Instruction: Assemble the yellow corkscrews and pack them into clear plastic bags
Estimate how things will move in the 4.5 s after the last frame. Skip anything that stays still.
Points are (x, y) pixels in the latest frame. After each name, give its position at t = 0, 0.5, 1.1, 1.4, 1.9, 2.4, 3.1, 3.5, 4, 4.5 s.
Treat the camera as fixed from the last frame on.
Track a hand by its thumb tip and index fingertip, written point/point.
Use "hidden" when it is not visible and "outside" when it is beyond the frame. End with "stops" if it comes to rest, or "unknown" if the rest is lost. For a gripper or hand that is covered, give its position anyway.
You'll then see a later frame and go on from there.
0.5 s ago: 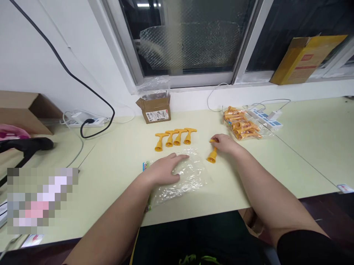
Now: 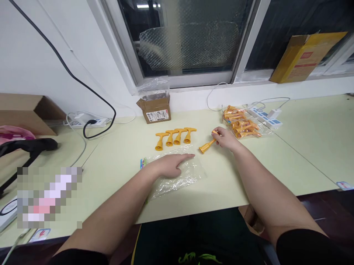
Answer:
clear plastic bag with colorful header: (175, 174) (178, 169) (177, 169) (175, 167) (179, 167) (177, 163) (172, 161) (171, 159) (169, 157) (174, 160)
yellow corkscrew: (209, 144) (206, 142) (201, 149) (197, 146) (198, 145) (194, 157) (187, 167) (171, 155) (170, 151) (179, 154)
left hand: (176, 171)/(194, 157) (187, 160)/(193, 161) (187, 157)/(191, 159) (187, 154)/(191, 155) (191, 157)/(196, 156) (191, 154)/(196, 154) (192, 156)/(198, 155) (197, 164)/(202, 160) (195, 166)/(200, 151) (191, 159)/(192, 146)
right hand: (212, 135)/(213, 136) (209, 132)/(212, 134) (204, 140)/(203, 139) (204, 143)/(204, 136) (203, 143)/(205, 136) (195, 157)/(196, 157) (190, 163)/(189, 166) (192, 162)/(187, 163) (189, 165)/(180, 159) (195, 173)/(190, 159)

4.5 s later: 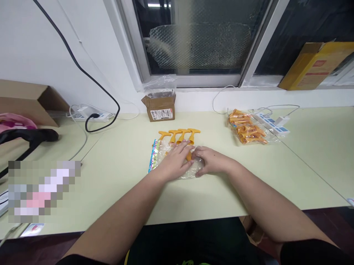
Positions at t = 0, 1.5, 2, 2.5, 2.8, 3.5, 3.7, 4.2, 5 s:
clear plastic bag with colorful header: (176, 160) (192, 166) (189, 166) (188, 165) (188, 165) (188, 165) (188, 164) (187, 168) (186, 164)
yellow corkscrew: (181, 155) (187, 161) stops
yellow corkscrew: (161, 138) (161, 138) (161, 138) (160, 138) (164, 126) (233, 153) (214, 151) (201, 152) (197, 154)
left hand: (194, 161)/(196, 148) (195, 169)/(192, 150) (192, 169)/(185, 148) (157, 145)/(157, 141) (159, 135)/(156, 132) (181, 151)/(183, 147) (182, 152)/(184, 149) (190, 158)/(195, 153) (187, 151)/(191, 152)
right hand: (197, 176)/(192, 161) (208, 146)/(204, 144) (191, 169)/(189, 151) (209, 140)/(208, 139) (212, 135)/(212, 135) (232, 143)/(231, 142) (220, 146)/(219, 144) (205, 144)/(212, 143) (204, 156)/(206, 150)

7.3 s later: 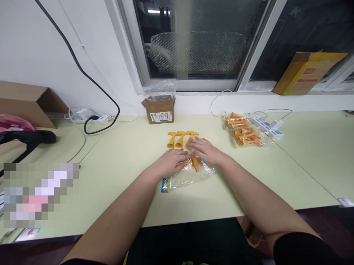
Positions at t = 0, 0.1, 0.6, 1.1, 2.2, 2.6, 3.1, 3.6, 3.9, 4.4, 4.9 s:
clear plastic bag with colorful header: (187, 170) (188, 170) (187, 164) (187, 162) (184, 162) (184, 163) (184, 162) (184, 163) (182, 163) (185, 163) (187, 164)
yellow corkscrew: (191, 138) (192, 138) (220, 160) (221, 167) (215, 148) (207, 154) (193, 160) (177, 167) (172, 166) (183, 167) (183, 167)
yellow corkscrew: (172, 140) (172, 140) (172, 140) (172, 140) (172, 140) (172, 140) (172, 140) (172, 140) (172, 140) (171, 137) (162, 139)
left hand: (186, 164)/(194, 158) (186, 163)/(193, 158) (178, 157)/(188, 153) (199, 166)/(208, 163) (200, 162)/(204, 164) (202, 162)/(205, 162) (206, 164)/(209, 166) (207, 167)/(208, 170) (203, 165)/(206, 166) (167, 146)/(171, 140) (164, 145)/(160, 144)
right hand: (193, 151)/(187, 145) (193, 150)/(188, 146) (211, 144)/(213, 144) (215, 159)/(214, 152) (219, 139)/(218, 138) (209, 151)/(203, 148) (197, 156)/(198, 156) (202, 172)/(195, 162) (203, 175)/(200, 173) (202, 170)/(196, 170) (209, 152)/(206, 151)

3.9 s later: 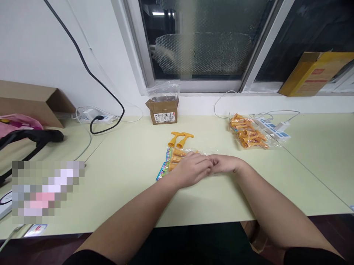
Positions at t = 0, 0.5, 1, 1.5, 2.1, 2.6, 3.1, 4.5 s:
yellow corkscrew: (176, 167) (187, 168) (187, 168) (187, 168) (187, 168) (187, 168) (187, 168) hidden
yellow corkscrew: (174, 139) (175, 138) (165, 139) (199, 147) (224, 155) (208, 154) (205, 154) (181, 160)
left hand: (207, 166)/(209, 168) (170, 146)/(174, 140) (167, 145)/(163, 145) (186, 155)/(185, 148) (172, 146)/(170, 141) (187, 153)/(192, 154) (192, 159)/(196, 151) (207, 167)/(209, 168)
right hand: (206, 177)/(203, 174) (206, 172)/(199, 171) (213, 153)/(210, 152) (213, 146)/(208, 138) (226, 145)/(224, 143) (217, 147)/(219, 145) (214, 148)/(216, 146) (200, 168)/(197, 162)

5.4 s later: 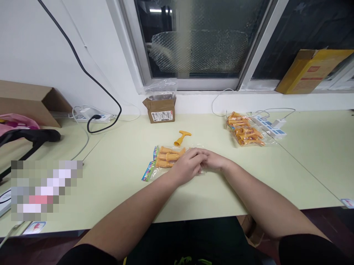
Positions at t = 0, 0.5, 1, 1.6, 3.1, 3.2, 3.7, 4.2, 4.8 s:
clear plastic bag with colorful header: (174, 164) (175, 163) (178, 163) (178, 163) (179, 171) (180, 166) (187, 153) (185, 149) (184, 154)
yellow corkscrew: (175, 157) hidden hidden hidden (191, 163) (192, 160) (202, 142) (196, 132) (189, 137)
left hand: (198, 162)/(208, 162) (203, 163)/(210, 166) (204, 165)/(209, 168) (203, 167)/(207, 170) (180, 148)/(179, 152) (179, 144)/(178, 148) (175, 139)/(175, 141) (169, 136)/(168, 139) (169, 135)/(168, 140)

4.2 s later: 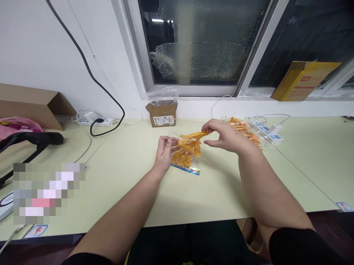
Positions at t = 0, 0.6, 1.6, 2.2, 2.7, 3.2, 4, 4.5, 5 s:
clear plastic bag with colorful header: (187, 153) (186, 158) (194, 153) (185, 158) (191, 157) (184, 155) (187, 152) (181, 160) (181, 169)
yellow corkscrew: (197, 136) (191, 141) (189, 142) (189, 144) (187, 140) (178, 139) (186, 140) hidden hidden
left hand: (171, 140)/(170, 143) (171, 139)/(170, 144) (189, 155)/(180, 139) (178, 142)/(173, 145) (191, 157)/(188, 145) (184, 150)/(179, 141) (178, 143)/(172, 147) (175, 140)/(170, 143) (177, 140)/(173, 143)
right hand: (205, 142)/(202, 134) (201, 140)/(201, 142) (194, 139)/(188, 140) (195, 145)/(193, 143) (191, 138)/(190, 135) (185, 154)/(182, 145) (186, 141)/(187, 138) (189, 147)/(190, 143) (189, 154)/(191, 153)

